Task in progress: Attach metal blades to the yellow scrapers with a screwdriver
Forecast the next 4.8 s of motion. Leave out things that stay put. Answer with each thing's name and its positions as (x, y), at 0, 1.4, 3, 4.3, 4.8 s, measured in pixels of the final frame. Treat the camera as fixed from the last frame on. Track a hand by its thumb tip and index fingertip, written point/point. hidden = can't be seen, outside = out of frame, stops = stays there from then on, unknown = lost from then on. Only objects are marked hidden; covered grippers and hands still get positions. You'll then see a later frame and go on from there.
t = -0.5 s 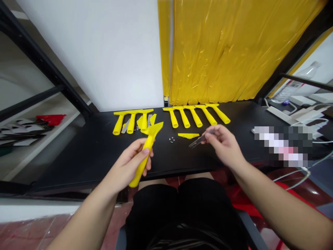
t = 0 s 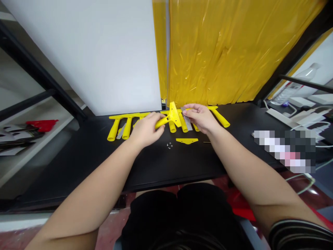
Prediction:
yellow scraper handle: (164, 121) (170, 130) (171, 129) (165, 133) (166, 132)
metal scraper blade: (187, 120) (182, 126) (181, 125) (184, 125) (186, 123)
left hand: (163, 126)/(165, 120) (167, 135)/(179, 130) (165, 134)/(175, 128) unknown
right hand: (181, 113)/(185, 108) (177, 119)/(182, 121) (179, 125)/(182, 119) (182, 128)/(185, 125) (181, 126)/(186, 124)

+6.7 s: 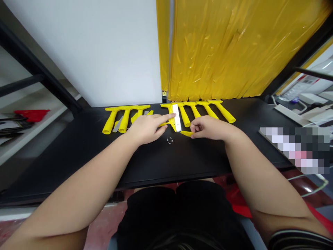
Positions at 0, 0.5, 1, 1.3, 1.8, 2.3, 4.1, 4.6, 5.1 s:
yellow scraper handle: (164, 124) (168, 126) (168, 125) (168, 126) (168, 126) (171, 127) (164, 128) (164, 125) (166, 124)
metal scraper blade: (176, 118) (182, 120) (183, 123) (183, 121) (185, 121) (186, 123) (190, 122) (192, 121) (193, 120)
yellow blade clamp plate: (187, 133) (186, 117) (182, 120) (182, 121) (182, 121) (182, 123) (186, 122) (188, 121) (189, 120)
left hand: (166, 125)/(173, 114) (171, 127)/(179, 117) (171, 128)/(175, 118) (171, 129)/(178, 120) (172, 129)/(176, 123) (172, 130)/(178, 126) unknown
right hand: (192, 138)/(196, 135) (184, 122)/(188, 119) (181, 125)/(186, 121) (181, 126)/(186, 121) (183, 128)/(186, 121) (180, 131)/(184, 124) (183, 126)/(182, 124) (184, 123)/(183, 121) (185, 123)/(185, 120)

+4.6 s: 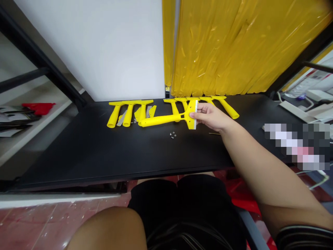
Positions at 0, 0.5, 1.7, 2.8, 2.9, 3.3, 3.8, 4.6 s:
yellow scraper handle: (168, 119) (170, 118) (156, 113) (162, 120) (164, 122) (168, 125) (170, 124) (175, 122)
metal scraper blade: (196, 115) (196, 114) (175, 104) (181, 118) (183, 119) (185, 123) (187, 123) (187, 121)
yellow blade clamp plate: (191, 115) (192, 114) (171, 105) (177, 118) (179, 119) (181, 123) (183, 122) (183, 121)
small metal nut: (176, 135) (176, 135) (174, 134) (188, 116) (187, 115) (181, 116) hidden hidden
right hand: (188, 117)/(186, 115) (189, 117)/(189, 114) (176, 135)/(170, 136) (187, 116)/(189, 114) (185, 115)/(187, 114) (180, 117)/(181, 116) (180, 117)/(186, 108) (186, 115)/(184, 105)

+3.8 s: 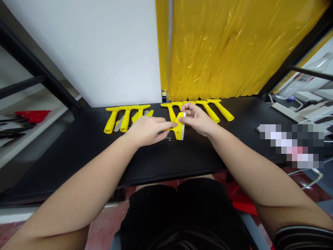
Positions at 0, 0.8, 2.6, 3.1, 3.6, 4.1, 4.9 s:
yellow scraper handle: (168, 128) (172, 126) (164, 122) (157, 121) (157, 122) (159, 123) (171, 120)
metal scraper blade: (184, 126) (184, 125) (178, 118) (173, 115) (173, 116) (175, 117) (179, 114)
yellow blade clamp plate: (180, 126) (180, 125) (175, 118) (170, 116) (170, 116) (171, 118) (176, 116)
small metal nut: (170, 138) (170, 138) (170, 138) (170, 138) (177, 138) (180, 126) hidden
left hand: (167, 131)/(175, 126) (168, 129)/(178, 126) (165, 126)/(173, 122) (161, 123)/(168, 118) (160, 124)/(168, 120) (161, 124)/(169, 121) (166, 124)/(175, 121)

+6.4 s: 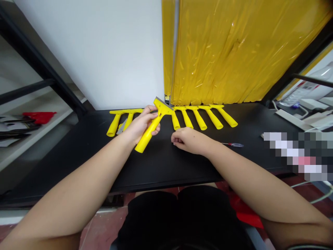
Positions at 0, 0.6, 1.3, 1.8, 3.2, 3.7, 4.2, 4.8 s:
yellow scraper handle: (152, 126) (154, 131) (159, 136) (155, 132) stops
metal scraper blade: (165, 103) (172, 110) (178, 113) (170, 110) (165, 105) (167, 105) stops
yellow blade clamp plate: (163, 108) (170, 114) (176, 118) (168, 114) (163, 109) stops
small screwdriver: (230, 144) hidden hidden (230, 144) (189, 116) stops
small silver screw: (173, 142) (183, 126) hidden hidden hidden hidden hidden hidden
left hand: (160, 116)/(155, 110) (167, 123)/(164, 116) (173, 129)/(167, 121) (168, 121)/(160, 116) (165, 119)/(157, 113) (167, 120)/(159, 116) stops
right hand: (177, 143)/(174, 146) (183, 128)/(183, 129) (179, 126)/(186, 118) (229, 143)/(228, 139) (188, 120)/(190, 119) (187, 115)/(189, 123) (188, 115)/(190, 118) (188, 114)/(190, 121)

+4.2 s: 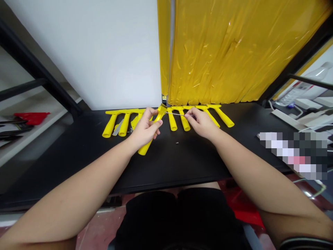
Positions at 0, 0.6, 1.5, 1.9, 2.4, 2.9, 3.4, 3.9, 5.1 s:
yellow scraper handle: (151, 133) (151, 134) (150, 132) (150, 133) (150, 133) (146, 127) (146, 130) (157, 145) (154, 138)
metal scraper blade: (164, 106) (164, 106) (163, 105) (163, 105) (164, 106) (154, 100) (157, 107) (177, 120) (164, 113)
yellow blade clamp plate: (162, 110) (162, 111) (161, 109) (161, 109) (162, 110) (152, 104) (155, 111) (174, 125) (163, 117)
small screwdriver: (185, 117) (185, 117) (185, 117) (184, 117) (184, 118) (181, 124) (179, 141) (188, 123) (186, 118)
small silver screw: (177, 142) (177, 142) (177, 142) (177, 142) (177, 142) (177, 142) (177, 143) (176, 125) hidden
left hand: (164, 122)/(157, 117) (164, 124)/(157, 117) (163, 122)/(155, 117) (164, 122)/(156, 116) (163, 122)/(155, 117) (156, 116)/(147, 109) (156, 118)/(150, 113) (175, 134)/(169, 128) (164, 122)/(157, 117)
right hand: (185, 116)/(187, 119) (185, 115)/(188, 122) (186, 113)/(188, 123) (186, 114)/(188, 123) (183, 118)/(187, 124) (183, 129)/(182, 131) (180, 142)/(178, 146) (176, 125)/(178, 125) (185, 121)/(186, 119)

